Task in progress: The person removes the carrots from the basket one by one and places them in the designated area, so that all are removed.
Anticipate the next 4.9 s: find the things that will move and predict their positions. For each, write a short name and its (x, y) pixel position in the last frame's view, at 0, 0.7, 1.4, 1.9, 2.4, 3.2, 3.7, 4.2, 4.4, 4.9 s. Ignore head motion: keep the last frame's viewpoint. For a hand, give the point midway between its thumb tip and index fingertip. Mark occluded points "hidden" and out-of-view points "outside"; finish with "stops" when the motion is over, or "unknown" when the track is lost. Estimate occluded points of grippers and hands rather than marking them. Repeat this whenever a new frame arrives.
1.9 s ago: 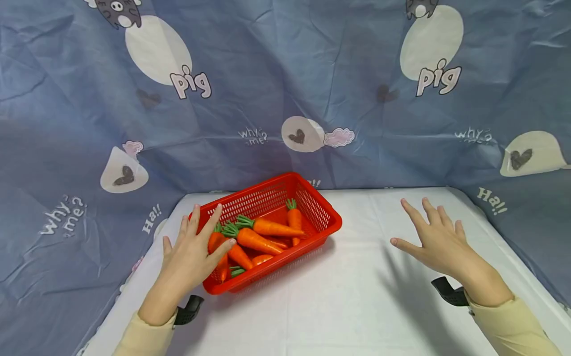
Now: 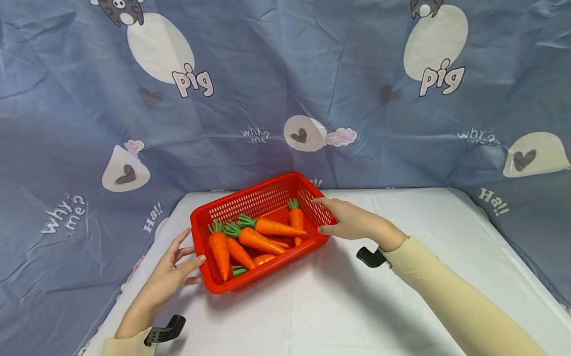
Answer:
orange toy carrot with green top: (272, 227) (272, 227) (272, 227) (272, 227) (271, 227) (274, 215) (285, 207) (293, 197) (299, 196) (312, 192)
right hand: (309, 214) (284, 214) (269, 220) (266, 226) (268, 227) (270, 214) (279, 205) (289, 197) (294, 195) (309, 192)

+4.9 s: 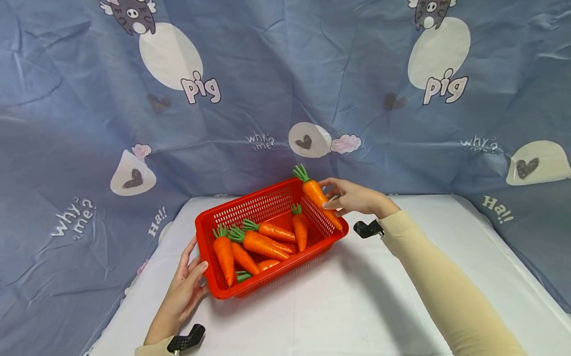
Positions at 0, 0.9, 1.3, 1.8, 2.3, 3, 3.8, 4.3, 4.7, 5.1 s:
orange toy carrot with green top: (318, 197) (346, 200) (358, 208) (367, 223) (368, 229) stops
right hand: (314, 198) (341, 198) (353, 206) (361, 220) (362, 227) (363, 231) (364, 229) (366, 229) stops

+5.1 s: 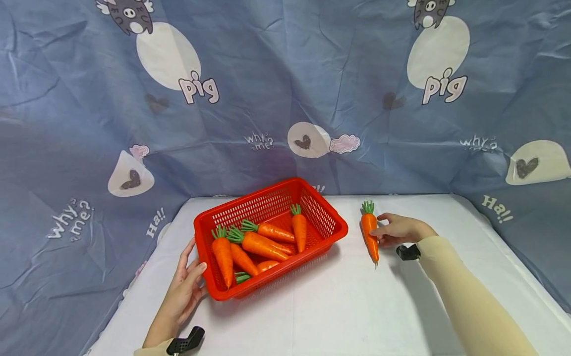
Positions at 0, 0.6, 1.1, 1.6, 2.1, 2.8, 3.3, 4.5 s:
right hand: (367, 227) (369, 214) (350, 206) (324, 204) (297, 206) (261, 213) (242, 226) (224, 248)

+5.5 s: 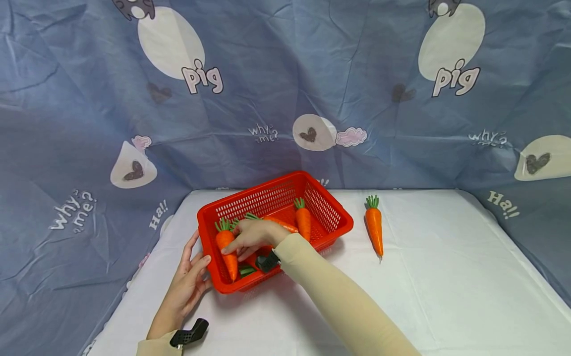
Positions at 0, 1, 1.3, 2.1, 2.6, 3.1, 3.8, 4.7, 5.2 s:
orange toy carrot with green top: (227, 250) (231, 247) (232, 243) (250, 230) (263, 223) (281, 218) (301, 216) (337, 208) (370, 205)
right hand: (221, 246) (225, 242) (227, 237) (244, 223) (257, 217) (276, 213) (297, 211) (333, 205) (367, 200)

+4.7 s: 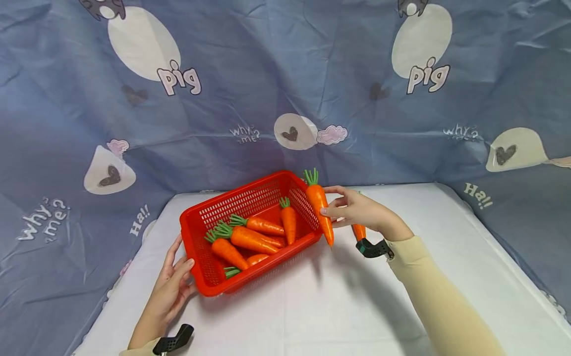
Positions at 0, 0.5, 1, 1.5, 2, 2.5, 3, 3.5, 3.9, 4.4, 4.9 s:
orange toy carrot with green top: (319, 206) (358, 189) (374, 188) (383, 200) (381, 208) (379, 212) stops
right hand: (315, 202) (349, 197) (370, 196) (379, 204) (376, 212) (374, 215) stops

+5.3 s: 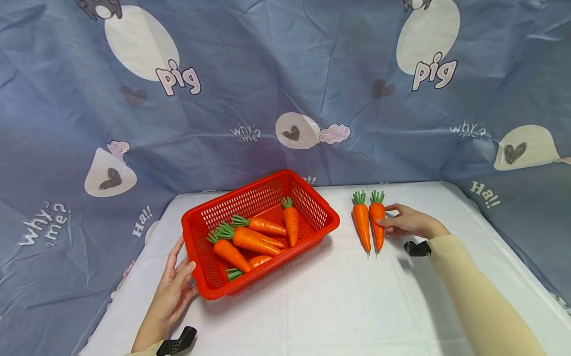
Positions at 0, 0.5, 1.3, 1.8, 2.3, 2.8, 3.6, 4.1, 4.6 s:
orange toy carrot with green top: (377, 222) (365, 219) stops
right hand: (375, 216) (378, 202) (341, 186) (300, 190) (286, 200) (282, 205) (281, 211) (280, 216) (282, 217)

